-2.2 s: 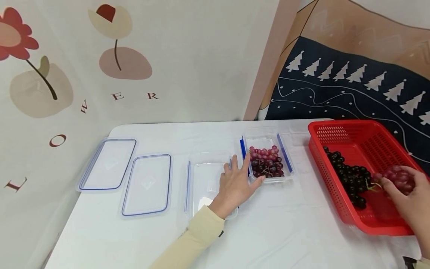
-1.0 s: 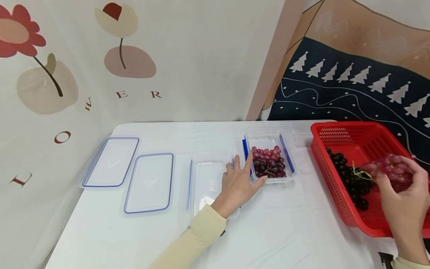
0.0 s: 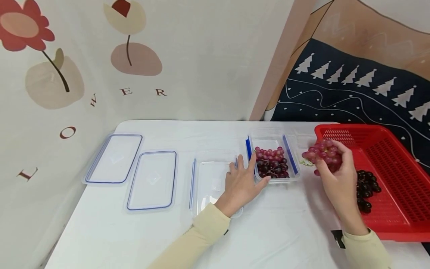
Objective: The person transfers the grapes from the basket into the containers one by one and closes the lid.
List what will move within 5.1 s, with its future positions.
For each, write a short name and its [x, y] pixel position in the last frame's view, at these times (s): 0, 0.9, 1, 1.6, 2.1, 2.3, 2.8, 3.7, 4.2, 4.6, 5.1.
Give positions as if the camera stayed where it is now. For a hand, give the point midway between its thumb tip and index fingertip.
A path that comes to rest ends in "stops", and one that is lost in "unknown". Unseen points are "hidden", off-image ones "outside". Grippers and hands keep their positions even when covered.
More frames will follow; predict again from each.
bunch of red grapes: [325, 155] [293, 144] [291, 142] [280, 134] [273, 132] [271, 132] [267, 136] [264, 142] stops
left hand: [257, 165] [256, 165] [257, 165] [257, 166] [256, 166] [257, 166] [256, 166] [256, 166] [256, 166] [256, 164] [244, 162]
right hand: [320, 149] [289, 139] [287, 138] [278, 131] [269, 129] [268, 130] [264, 133] [258, 138] [256, 140] [261, 142] [265, 146]

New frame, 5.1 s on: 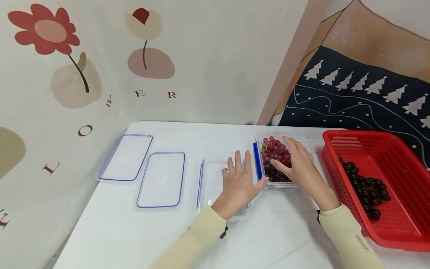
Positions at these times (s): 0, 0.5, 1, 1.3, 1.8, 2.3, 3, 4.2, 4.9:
left hand: [252, 165] [242, 170] [238, 178] [236, 179] [229, 181] [219, 182] [213, 191] [210, 192] [207, 192]
right hand: [273, 149] [286, 153] [305, 157] [312, 160] [329, 167] [343, 170] [355, 172] [366, 198] [387, 187]

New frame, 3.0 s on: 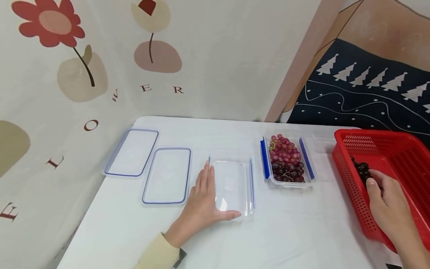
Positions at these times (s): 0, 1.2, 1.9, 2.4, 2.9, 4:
large bunch of black grapes: hidden [383, 194] [395, 200] [402, 199] hidden [379, 177]
right hand: [370, 174] [380, 201] [404, 191] outside unknown

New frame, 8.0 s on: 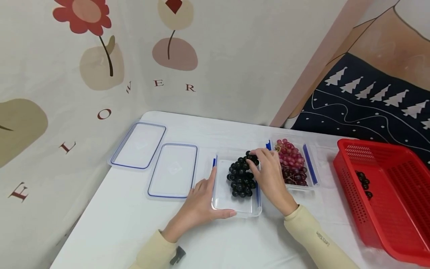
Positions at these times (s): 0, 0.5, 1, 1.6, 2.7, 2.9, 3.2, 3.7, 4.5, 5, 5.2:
large bunch of black grapes: [242, 177] [242, 180] [241, 181] [238, 178] [239, 179] [239, 181] [240, 180] [240, 182] [242, 186] stops
right hand: [243, 158] [241, 158] [242, 161] [227, 178] [232, 177] [232, 179] [232, 178] [232, 173] [233, 166] stops

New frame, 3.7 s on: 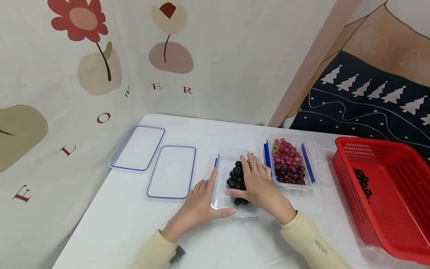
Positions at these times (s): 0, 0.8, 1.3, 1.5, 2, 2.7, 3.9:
right hand: [229, 174] [230, 166] [230, 165] [231, 164] [239, 168] [247, 165] [277, 164]

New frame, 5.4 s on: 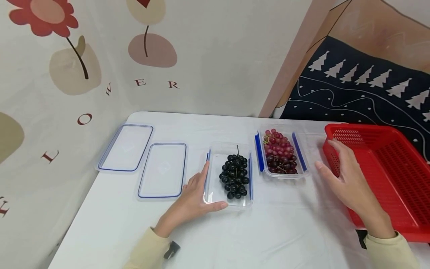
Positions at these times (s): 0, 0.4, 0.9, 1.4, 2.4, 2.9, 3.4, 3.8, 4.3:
small bunch of black grapes: [351, 167] [351, 167] [351, 167] [351, 167] hidden hidden [358, 172] [361, 167] [366, 168]
right hand: [319, 152] [330, 154] [342, 157] [352, 158] unknown

